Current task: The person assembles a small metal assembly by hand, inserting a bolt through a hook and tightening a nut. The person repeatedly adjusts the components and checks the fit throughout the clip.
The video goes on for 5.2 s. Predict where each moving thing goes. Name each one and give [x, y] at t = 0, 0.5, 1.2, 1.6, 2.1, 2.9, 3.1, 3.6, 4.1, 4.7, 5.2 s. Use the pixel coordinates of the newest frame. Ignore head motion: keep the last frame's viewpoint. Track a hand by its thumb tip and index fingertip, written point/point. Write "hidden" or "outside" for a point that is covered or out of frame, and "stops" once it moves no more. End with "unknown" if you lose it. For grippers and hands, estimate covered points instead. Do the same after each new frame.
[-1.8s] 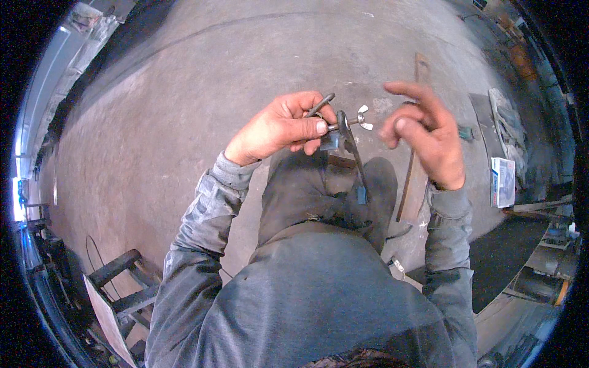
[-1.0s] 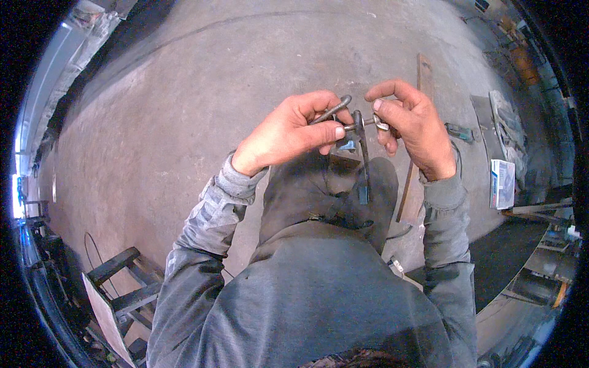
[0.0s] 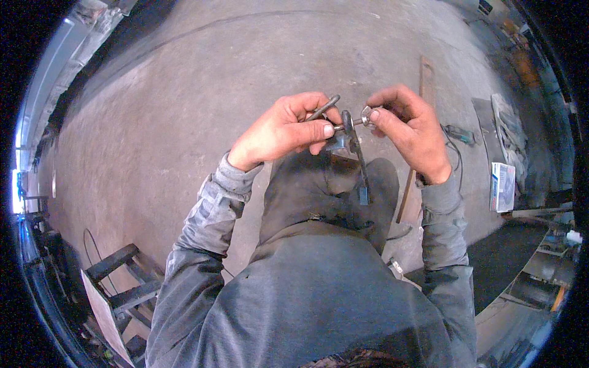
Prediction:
metal hook bolt: [320, 114] [312, 113] [306, 113] [299, 112] [260, 146] [236, 137] [255, 130] [287, 124] [302, 135] [321, 150] [326, 157]
silver wing nut: [366, 117] [360, 114] [351, 114] [340, 111] [289, 113] [241, 154] [262, 148] [299, 144] [330, 146] [333, 145] [336, 153]
black metal bar with loop and bracket: [359, 155] [354, 152] [352, 154] [349, 153] [318, 137] [305, 174] [314, 174] [326, 182] stops
left hand: [335, 129]/[337, 126] [326, 124]/[330, 122] [321, 126]/[324, 122] [311, 122]/[315, 118] [257, 137]/[263, 139] [228, 124]/[245, 120] [246, 118]/[262, 112] [276, 112]/[292, 107] [301, 141]/[309, 131] [318, 161]/[318, 152] [326, 158]/[325, 160]
right hand: [373, 119]/[366, 110] [364, 138]/[362, 134] [363, 139]/[349, 120] [350, 148]/[341, 118] [322, 148]/[318, 148] [308, 178]/[305, 169] [315, 174]/[313, 167] [319, 154]/[310, 155] [338, 142]/[326, 146] [332, 145]/[328, 148] [340, 161]/[337, 156]

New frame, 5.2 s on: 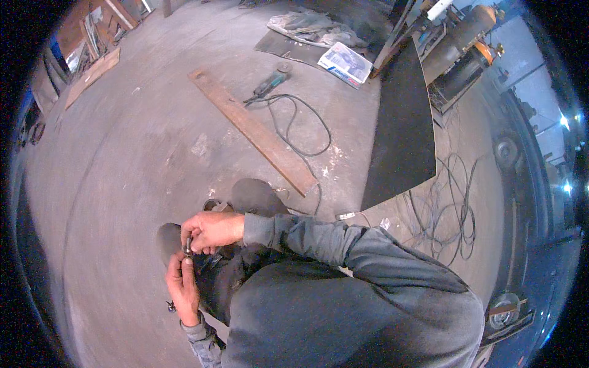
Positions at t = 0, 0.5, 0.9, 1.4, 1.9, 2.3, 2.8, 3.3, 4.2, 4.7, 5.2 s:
metal hook bolt: [188, 256] [187, 252] [187, 249] [187, 246] [187, 247] [186, 248] [187, 248] [188, 249] [180, 248] [178, 247] hidden
silver wing nut: [188, 247] [197, 241] [195, 245] [190, 238] [187, 241] [190, 240] [193, 241] [193, 239] [188, 237] [186, 234] [192, 239]
left hand: [187, 257]/[190, 257] [192, 252]/[192, 253] [191, 250]/[191, 251] [187, 249]/[186, 250] [186, 250]/[185, 252] [185, 249]/[185, 250] [189, 253]/[187, 250] [193, 252]/[189, 250] [182, 249]/[178, 246] [181, 248]/[177, 244] [190, 249]/[186, 246]
right hand: [193, 250]/[191, 246] [199, 246]/[195, 242] [198, 248]/[200, 238] [191, 228]/[188, 226] [189, 244]/[189, 237] [188, 234]/[183, 231] [196, 245]/[191, 242] [193, 239]/[197, 237] [190, 237]/[188, 235] [183, 231]/[190, 232] [192, 233]/[190, 229]

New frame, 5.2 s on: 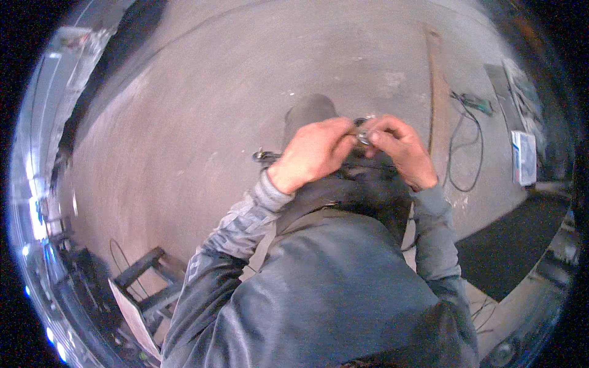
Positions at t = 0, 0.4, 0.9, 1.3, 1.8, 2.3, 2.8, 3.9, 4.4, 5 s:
metal hook bolt: hidden hidden hidden hidden [356, 136] [351, 126] hidden hidden [337, 122] hidden
silver wing nut: [363, 138] [368, 151] [369, 148] [369, 145] [367, 138] [369, 126] [366, 123] [355, 128] [350, 124] [361, 120]
left hand: [352, 142]/[350, 135] [356, 155]/[357, 147] [356, 153]/[357, 144] [357, 150]/[358, 142] [357, 141]/[356, 134] [353, 133]/[352, 126] [353, 131]/[352, 123] [345, 130]/[343, 127] [340, 127]/[339, 121] [351, 125]/[350, 115]
right hand: [371, 135]/[367, 129] [376, 147]/[373, 143] [370, 150]/[369, 144] [371, 147]/[369, 141] [369, 134]/[367, 130] [369, 130]/[366, 121] [370, 128]/[367, 116] [365, 121]/[359, 116] [358, 128]/[355, 118] [368, 113]/[362, 120]

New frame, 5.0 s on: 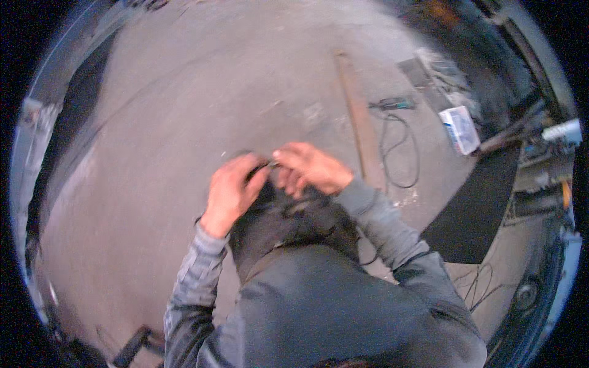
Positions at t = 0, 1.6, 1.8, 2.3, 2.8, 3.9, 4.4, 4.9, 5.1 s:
right hand: [277, 156]/[276, 163] [281, 148]/[277, 147] [280, 165]/[276, 164] [278, 157]/[276, 156] [278, 151]/[275, 145] [280, 159]/[275, 158] [282, 159]/[277, 151] [278, 159]/[275, 156] [277, 148]/[275, 145]

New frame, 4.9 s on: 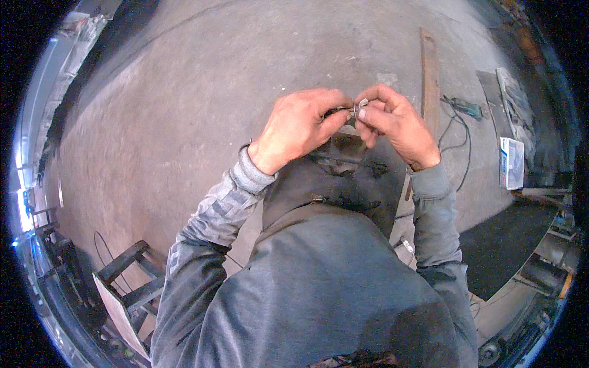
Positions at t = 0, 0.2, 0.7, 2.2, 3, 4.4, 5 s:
left hand: [343, 115]/[345, 105] [342, 113]/[344, 102] [342, 113]/[342, 105] [345, 111]/[348, 117] [347, 113]/[350, 121] [347, 115]/[347, 104] [345, 116]/[345, 107]
right hand: [361, 111]/[356, 107] [367, 100]/[362, 95] [364, 110]/[359, 99] [374, 87]/[368, 86] [377, 94]/[370, 92] [378, 105]/[371, 96] [376, 96]/[369, 91]

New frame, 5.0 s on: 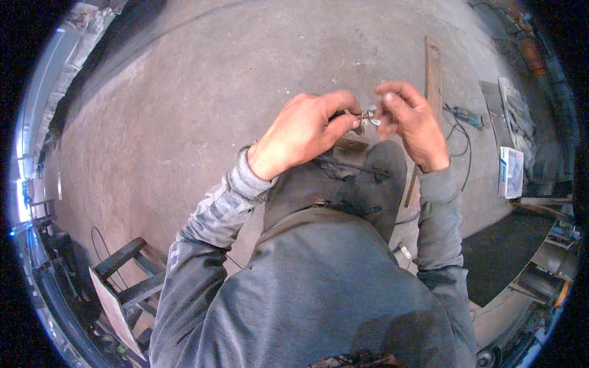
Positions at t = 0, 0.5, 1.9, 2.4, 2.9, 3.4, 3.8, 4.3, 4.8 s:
silver wing nut: [372, 115] [373, 112] [373, 106] [373, 109] [377, 113] [376, 110] [397, 106] [401, 128] hidden
left hand: [352, 121]/[352, 112] [354, 118]/[353, 108] [355, 113]/[355, 103] [351, 113]/[353, 106] [355, 120]/[357, 112] [355, 119]/[354, 114] [352, 118]/[350, 119] [385, 131]/[379, 129] [350, 128]/[355, 122]
right hand: [382, 103]/[376, 98] [386, 101]/[377, 96] [382, 107]/[373, 97] [379, 103]/[370, 105] [381, 121]/[376, 111] [377, 116]/[373, 104] [391, 112]/[386, 98] [392, 132]/[388, 127] [395, 169]/[390, 166]

